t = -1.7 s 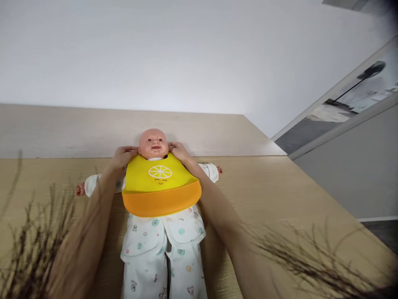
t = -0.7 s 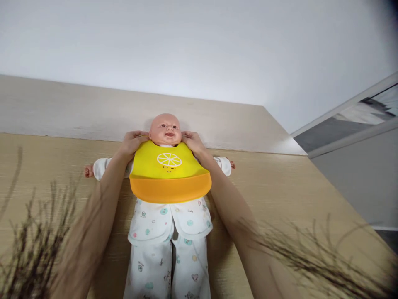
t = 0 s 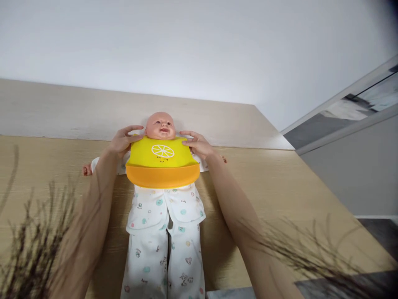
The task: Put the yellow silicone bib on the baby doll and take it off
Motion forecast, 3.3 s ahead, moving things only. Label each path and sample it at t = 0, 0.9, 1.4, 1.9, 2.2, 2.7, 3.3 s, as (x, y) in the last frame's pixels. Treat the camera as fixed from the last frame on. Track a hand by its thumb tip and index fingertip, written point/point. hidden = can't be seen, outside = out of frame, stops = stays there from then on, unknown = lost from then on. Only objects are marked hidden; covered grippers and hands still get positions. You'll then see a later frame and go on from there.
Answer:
right hand: (181, 144)/(179, 134) (186, 136)/(186, 134) (223, 151)/(223, 157) (221, 156)/(219, 157) (226, 154)/(223, 154) (221, 162)/(219, 160) (193, 187)/(196, 193)

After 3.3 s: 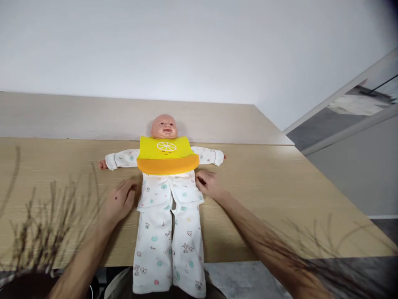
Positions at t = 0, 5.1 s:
yellow silicone bib with orange pocket: (167, 154) (171, 246)
baby doll in white pajamas: (169, 180) (175, 274)
left hand: (132, 190)/(138, 190) (155, 186)/(150, 184)
right hand: (195, 177)/(197, 183) (206, 222)/(179, 188)

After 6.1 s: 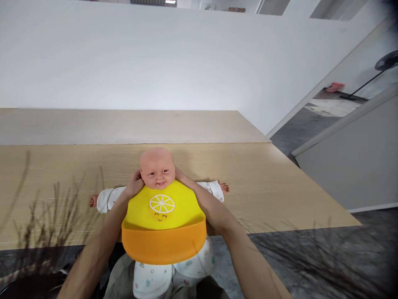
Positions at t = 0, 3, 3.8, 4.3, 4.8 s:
yellow silicone bib with orange pocket: (162, 219) (160, 210) (161, 211) (160, 209) (197, 190)
left hand: (152, 180)/(151, 176) (140, 162)/(131, 162) (145, 169)/(142, 167) (133, 161)/(133, 167) (136, 166)/(139, 169)
right hand: (180, 189)/(171, 167) (163, 145)/(168, 148) (146, 165)/(145, 167) (146, 162)/(137, 158) (216, 137)/(218, 128)

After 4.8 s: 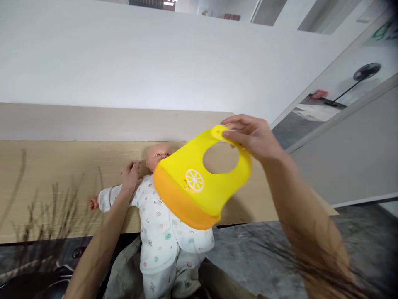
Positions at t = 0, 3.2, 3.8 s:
yellow silicone bib with orange pocket: (199, 183) (224, 162) (225, 162)
left hand: (138, 163)/(140, 166) (138, 215)/(140, 217) (134, 218)/(132, 223)
right hand: (218, 134)/(219, 126) (258, 169)/(263, 169) (255, 167)/(253, 166)

